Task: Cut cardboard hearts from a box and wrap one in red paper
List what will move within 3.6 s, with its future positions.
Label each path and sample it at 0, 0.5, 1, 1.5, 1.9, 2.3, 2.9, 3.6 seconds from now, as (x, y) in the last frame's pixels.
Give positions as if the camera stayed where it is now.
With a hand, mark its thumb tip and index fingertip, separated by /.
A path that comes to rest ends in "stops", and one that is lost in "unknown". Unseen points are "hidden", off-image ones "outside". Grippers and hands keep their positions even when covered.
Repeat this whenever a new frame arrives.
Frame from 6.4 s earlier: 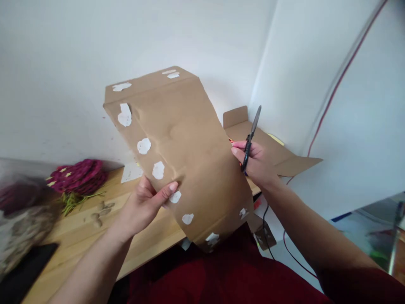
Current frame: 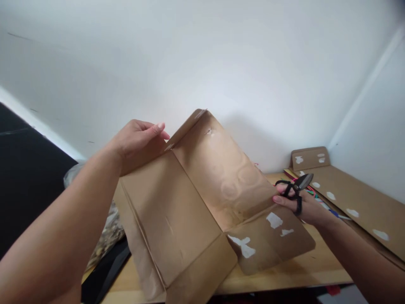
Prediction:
black-handled scissors: (295, 188) (310, 197) (303, 191) (333, 200) (294, 287) (294, 288) (280, 287) (256, 236)
flattened cardboard box with orange flap: (196, 194) (193, 189) (203, 201) (197, 191) (189, 187) (190, 195) (192, 197) (184, 199)
left hand: (168, 126)/(166, 137) (181, 130)/(183, 133) (187, 164)/(179, 154) (184, 142)/(169, 148) (171, 145)/(162, 152) (170, 151)/(164, 157) (169, 154)/(163, 162) (173, 155)/(166, 161)
right hand: (270, 195)/(284, 198) (275, 199)/(289, 202) (279, 202)/(288, 205) (300, 205)/(305, 204) outside outside outside/(292, 295) (260, 251)/(263, 234)

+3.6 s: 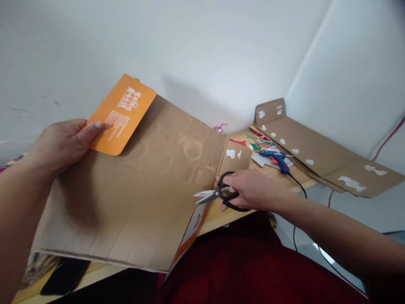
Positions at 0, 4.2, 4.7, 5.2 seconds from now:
black-handled scissors: (218, 193) (241, 169) stops
flattened cardboard box with orange flap: (142, 177) outside (89, 221) (144, 199)
right hand: (221, 204)/(225, 190) (148, 205)/(153, 210) (202, 173)/(210, 175) (204, 174)/(208, 175)

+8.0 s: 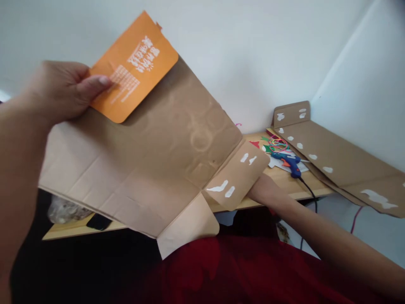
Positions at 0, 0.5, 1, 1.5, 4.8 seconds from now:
black-handled scissors: hidden (261, 231) (251, 234) (233, 219) (233, 203)
flattened cardboard box with orange flap: hidden (173, 153) (176, 154) (179, 158) (190, 164)
right hand: (240, 182)/(237, 177) (267, 251)/(268, 242) (236, 237)/(238, 226) (222, 225)/(218, 209) (222, 207)/(234, 206)

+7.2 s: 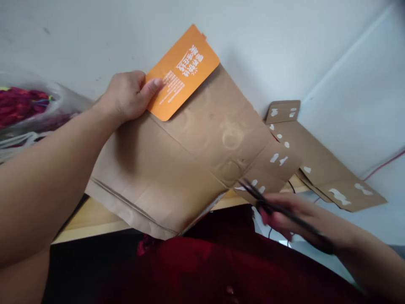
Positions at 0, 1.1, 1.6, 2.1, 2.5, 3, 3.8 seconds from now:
black-handled scissors: (278, 209) (236, 192) (232, 193) (233, 194) (232, 189) (226, 187) (228, 189)
left hand: (159, 73)/(145, 93) (161, 89)/(153, 103) (164, 96)/(156, 109) (164, 95)/(158, 109) (167, 91)/(162, 107) (170, 96)/(163, 110) (171, 100)/(165, 112)
right hand: (272, 217)/(272, 227) (219, 194)/(237, 199) (220, 197)/(236, 201) (221, 200)/(238, 202) (214, 193)/(236, 195) (212, 192)/(233, 195) (214, 190)/(233, 198)

